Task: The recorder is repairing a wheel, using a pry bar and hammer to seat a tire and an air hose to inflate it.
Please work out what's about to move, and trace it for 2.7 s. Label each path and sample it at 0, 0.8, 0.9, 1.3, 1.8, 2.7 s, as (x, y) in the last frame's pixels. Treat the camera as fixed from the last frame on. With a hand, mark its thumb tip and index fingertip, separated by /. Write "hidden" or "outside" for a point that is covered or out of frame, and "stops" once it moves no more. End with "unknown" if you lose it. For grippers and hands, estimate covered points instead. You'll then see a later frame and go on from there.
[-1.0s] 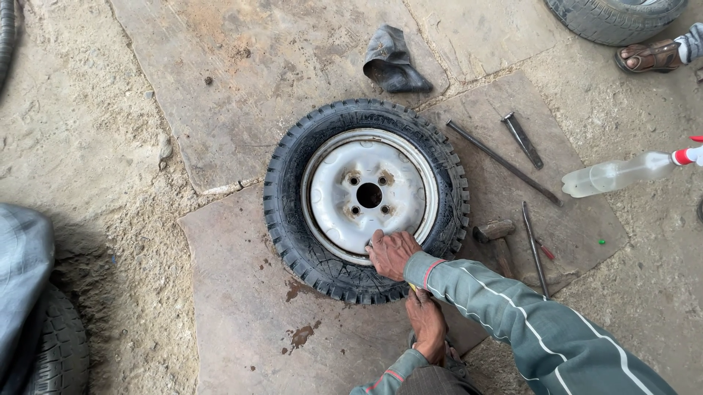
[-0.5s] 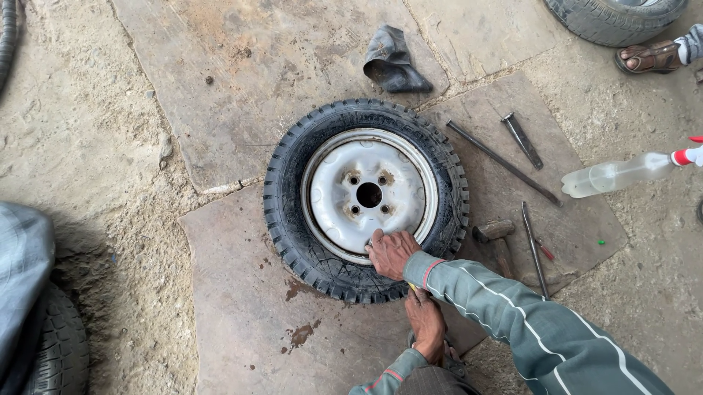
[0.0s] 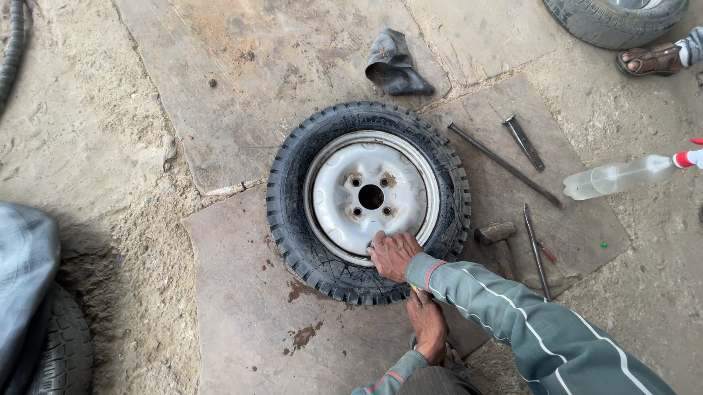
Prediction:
left hand: (420, 286)/(426, 289) (418, 283)/(422, 285) (417, 283)/(419, 283) (416, 281)/(421, 281) (416, 280)/(423, 282) (414, 276)/(419, 275)

